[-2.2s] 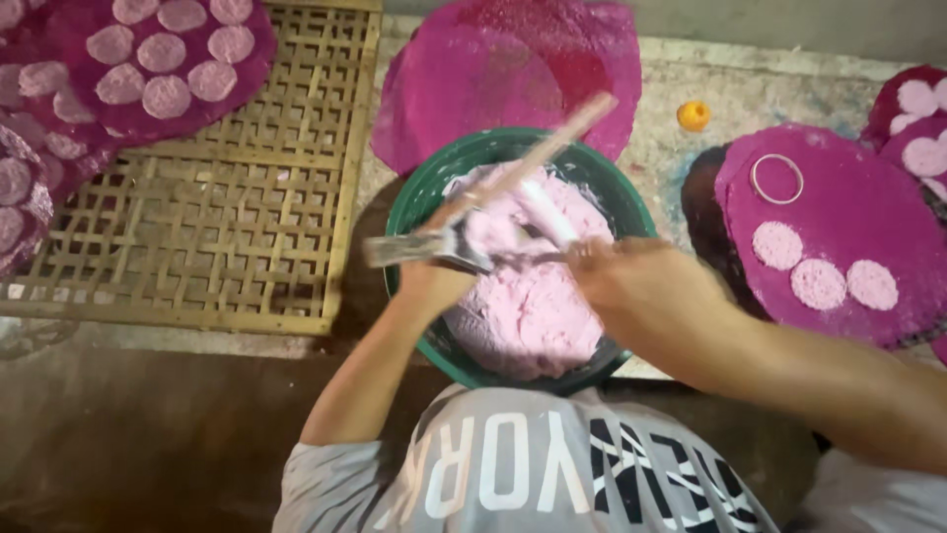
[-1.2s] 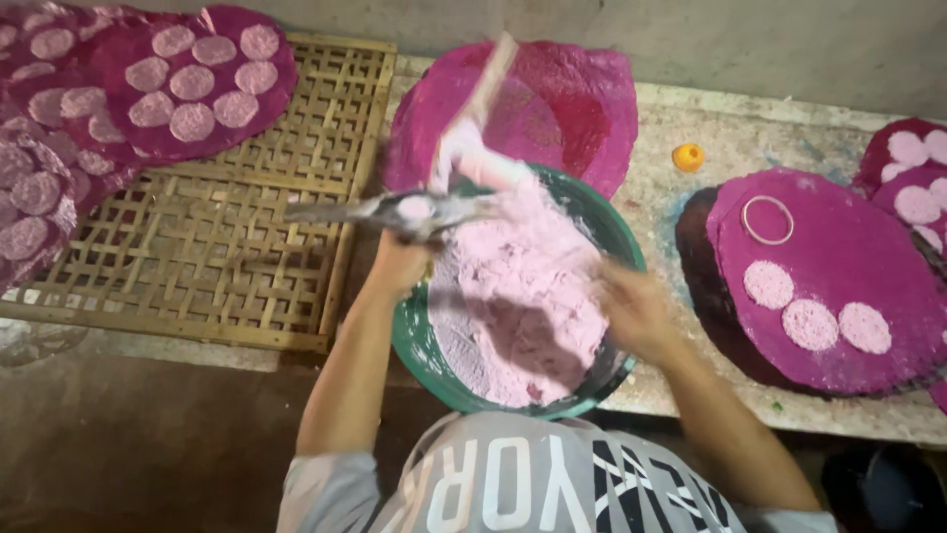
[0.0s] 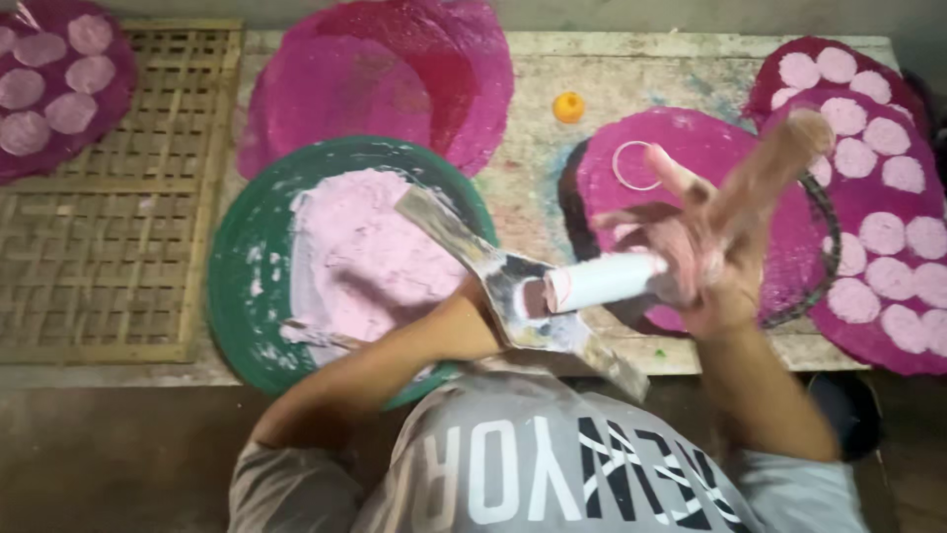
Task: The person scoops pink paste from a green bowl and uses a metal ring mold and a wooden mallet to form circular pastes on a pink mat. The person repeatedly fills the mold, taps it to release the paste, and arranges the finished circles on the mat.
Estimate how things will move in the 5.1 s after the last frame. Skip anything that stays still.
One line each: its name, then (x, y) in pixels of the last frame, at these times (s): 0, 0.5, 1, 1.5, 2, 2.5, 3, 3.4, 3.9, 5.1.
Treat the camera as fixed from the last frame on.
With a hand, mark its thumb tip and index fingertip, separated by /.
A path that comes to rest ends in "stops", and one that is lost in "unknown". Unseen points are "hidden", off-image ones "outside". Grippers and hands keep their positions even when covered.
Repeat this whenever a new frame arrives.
brass press cylinder with handles: (521, 299) (672, 274) (789, 227) (769, 218) (769, 223) (680, 251) (650, 206) (645, 217) (633, 204) (727, 186)
wooden plunger with white piston: (681, 264) (798, 264) (874, 264) (852, 249) (851, 252) (747, 234) (703, 199) (690, 212) (676, 199) (793, 199)
thin ring mold: (639, 166) (639, 166) (639, 166) (639, 166) (633, 237) (638, 227) (643, 215) (643, 215) (643, 215) (641, 225)
round pink mesh mat: (695, 215) (695, 215) (656, 217) (667, 208) (669, 198) stops
dark woven basket: (826, 244) (826, 244) (789, 177) (714, 106) (697, 100) stops
left hand: (558, 340)/(555, 299) (695, 311)/(683, 283) (577, 169)/(569, 156) (599, 260)/(583, 186) (633, 273)/(629, 200) (647, 141)/(691, 120) (587, 127)/(609, 129) (585, 148)/(602, 149) (584, 122)/(595, 127) (629, 267)/(624, 193)
right hand: (691, 273)/(748, 137) (805, 302)/(835, 197) (821, 341)/(772, 272) (795, 318)/(755, 263) (788, 314)/(758, 266) (787, 273)/(696, 312) (749, 232)/(733, 289) (729, 234)/(732, 290) (707, 224)/(688, 253) (814, 240)/(746, 235)

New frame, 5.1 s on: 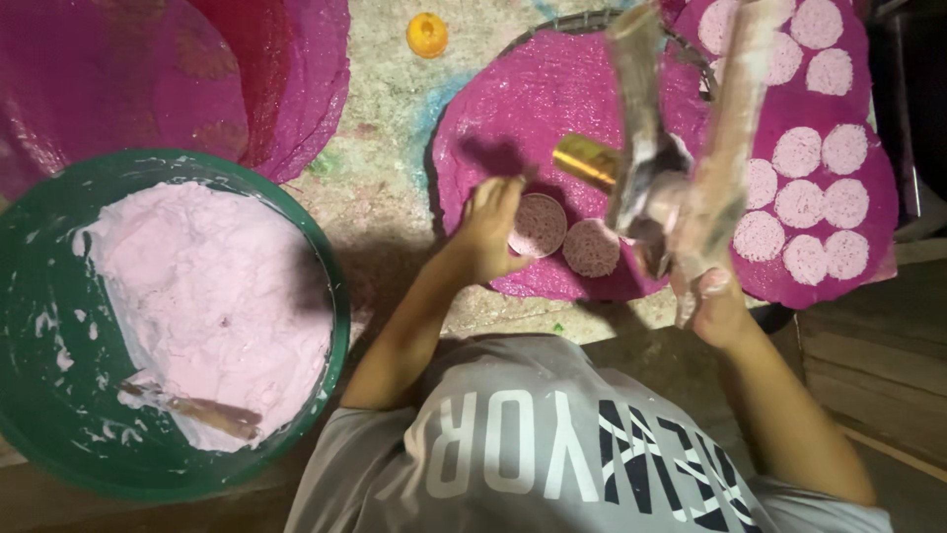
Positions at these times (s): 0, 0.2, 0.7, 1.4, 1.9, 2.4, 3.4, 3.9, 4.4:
brass press cylinder with handles: (639, 175) (671, 179) (662, 175) (495, 163) (507, 143) (517, 157) (656, 151) (824, 246) (898, 283)
wooden plunger with white piston: (713, 200) (750, 214) (732, 199) (530, 130) (539, 114) (548, 131) (704, 148) (872, 261) (937, 304)
thin ring mold: (536, 224) (536, 225) (512, 162) (505, 169) (505, 169) (505, 169) (512, 173) (529, 161) (575, 139)
left hand: (532, 254)/(523, 164) (536, 265)/(537, 175) (529, 186)/(497, 100) (372, 57)/(411, 79) (393, 31)/(423, 60) (419, 49)/(439, 75) (504, 214)/(510, 126) (528, 199)/(536, 91) (594, 193)/(598, 101)
right hand: (724, 272)/(658, 232) (740, 255)/(673, 229) (751, 265)/(676, 216) (569, 148)/(588, 195) (569, 133)/(586, 136) (582, 139)/(601, 180) (720, 234)/(660, 212) (856, 316)/(799, 279) (917, 353)/(854, 306)

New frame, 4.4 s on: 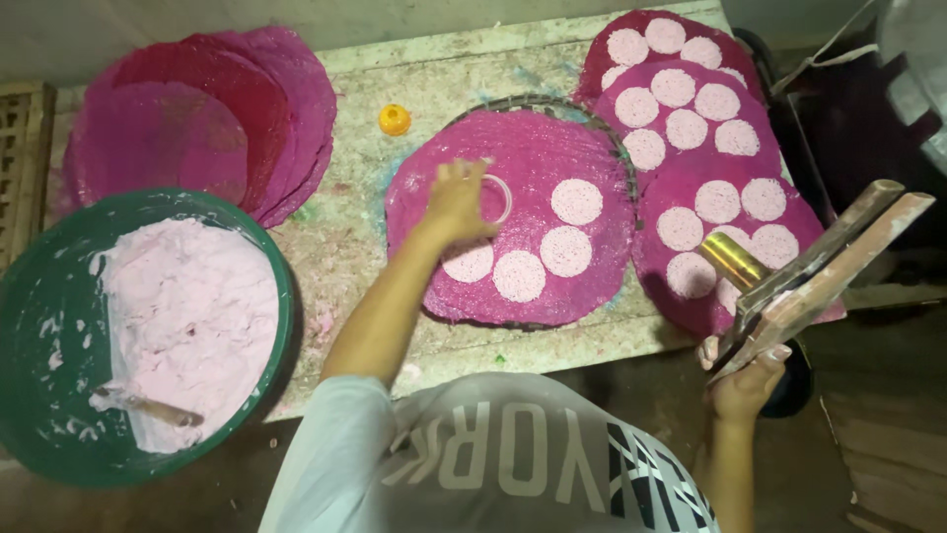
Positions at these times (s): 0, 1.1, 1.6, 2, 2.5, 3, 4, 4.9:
brass press cylinder with handles: (762, 289) outside outside outside outside outside outside outside
wooden plunger with white piston: (799, 303) outside outside outside outside outside (7, 286) outside
wooden-handled spatula: (151, 409) (151, 409) (119, 364) (93, 328) (111, 286) (67, 308) outside outside
thin ring mold: (487, 200) (468, 208) stops
left hand: (496, 235)/(489, 164) outside/(60, 521) outside outside outside outside (4, 361)/outside outside
right hand: (792, 351)/(740, 319) outside (12, 322)/outside (82, 327)/(75, 315) (126, 307)/(120, 286) (72, 325)/(64, 316) outside outside

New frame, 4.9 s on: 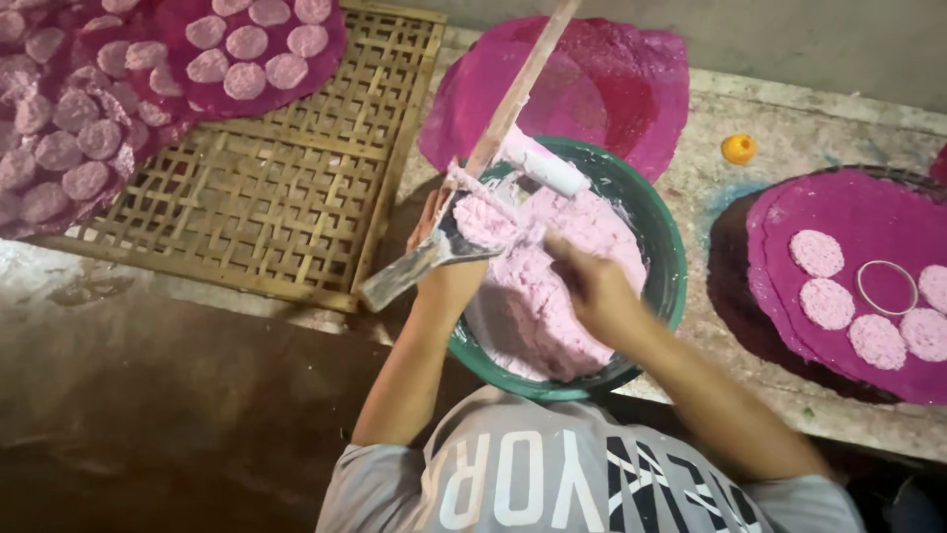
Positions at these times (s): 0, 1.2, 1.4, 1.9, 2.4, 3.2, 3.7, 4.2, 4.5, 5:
brass press cylinder with handles: (466, 230) (617, 299) (695, 334) (905, 353) outside outside outside (908, 300) (936, 303) (903, 296)
wooden plunger with white piston: (500, 133) (786, 242) outside outside outside outside outside outside outside outside
wooden-handled spatula: (511, 212) (509, 344) (508, 361) stops
thin ring mold: (886, 287) (886, 287) (886, 287) (886, 287) (907, 336) (868, 326) stops
left hand: (490, 215)/(461, 174) (626, 341)/(643, 315) (721, 369)/(720, 338) (943, 401)/(941, 358) outside (853, 339)/(864, 329) outside (850, 207)/(865, 215) (866, 214)/(888, 223) (860, 207)/(876, 214)
right hand: (557, 272)/(541, 231) (846, 246)/(760, 183) (942, 360)/outside outside outside outside outside outside outside outside

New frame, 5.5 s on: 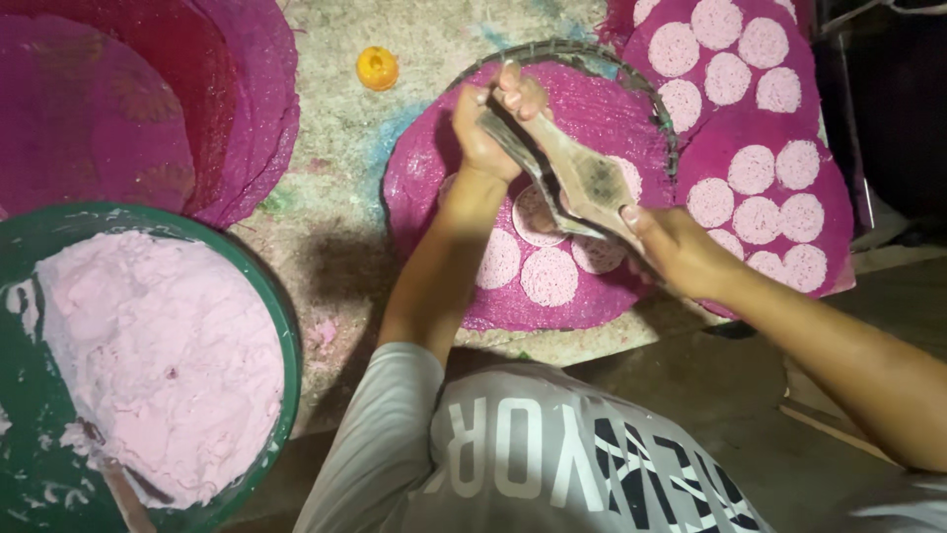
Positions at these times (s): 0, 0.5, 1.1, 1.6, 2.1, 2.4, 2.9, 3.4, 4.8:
brass press cylinder with handles: (550, 200) (607, 174) (791, 262) (760, 259) (693, 240) (675, 241) (518, 262) (481, 252) (509, 202)
wooden plunger with white piston: (595, 185) (676, 192) (844, 304) (816, 293) (749, 277) (731, 259) (548, 226) (511, 225) (546, 197)
thin ring mold: (540, 218) (540, 218) (540, 158) (496, 154) (486, 203) (486, 225) (494, 120) stops
round pink mesh mat: (525, 195) (525, 195) (525, 195) (545, 201) (542, 184) stops
dark woven basket: (559, 52) (559, 52) (559, 52) (534, 41) (419, 67) stops
left hand: (480, 79)/(501, 87) (537, 211)/(536, 149) (533, 207)/(547, 118) (425, 188)/(423, 166) (482, 261)/(482, 239) (488, 278)/(484, 249) (378, 139)/(427, 163) (365, 159)/(400, 184) (427, 144)/(460, 150)
right hand: (628, 210)/(630, 255) (711, 262)/(654, 249) (828, 362)/(771, 301) (811, 350)/(762, 281) (754, 339)/(695, 281) (720, 320)/(669, 304) (592, 235)/(593, 286) (547, 242)/(574, 274) (588, 222)/(590, 251)

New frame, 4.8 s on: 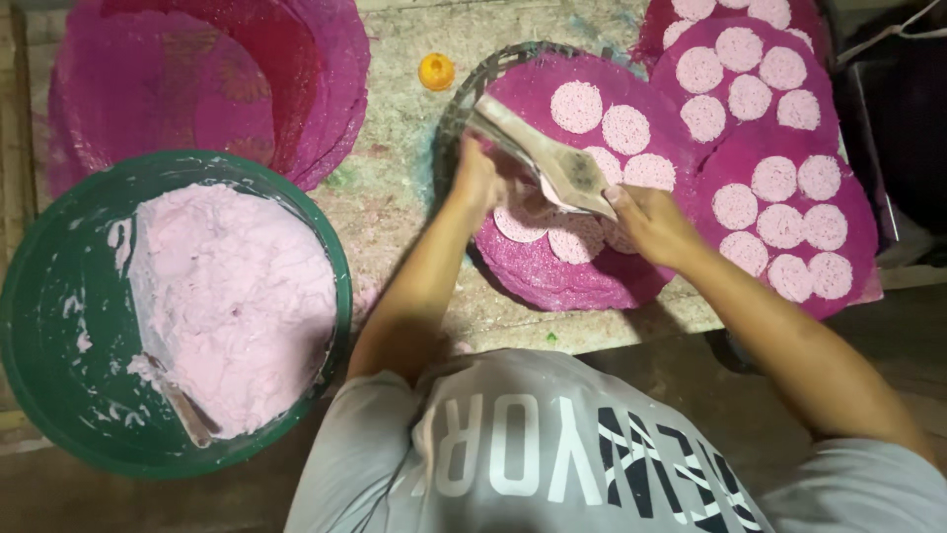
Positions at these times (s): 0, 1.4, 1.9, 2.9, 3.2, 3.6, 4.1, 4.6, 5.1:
brass press cylinder with handles: (540, 178) (656, 206) (601, 481) outside outside outside (19, 384) (39, 374) (1, 384)
wooden plunger with white piston: (574, 170) (711, 199) (669, 503) outside outside outside outside (38, 270) outside
wooden-handled spatula: (180, 404) (180, 404) (180, 404) (180, 404) (183, 365) (186, 320) (116, 343) (136, 334) (97, 350)
left hand: (471, 124)/(499, 139) (639, 235)/(679, 121) (616, 479)/(642, 456) (11, 362)/(10, 357) outside outside (42, 348)/outside (74, 338)/outside (45, 335)/outside
right hand: (611, 190)/(614, 224) (701, 275)/(691, 267) (716, 516)/(707, 444) (112, 349)/(95, 321) (131, 336)/(133, 316) (199, 347)/(173, 329) (77, 364)/(82, 354) (165, 347)/(134, 321) (113, 368)/(73, 339)

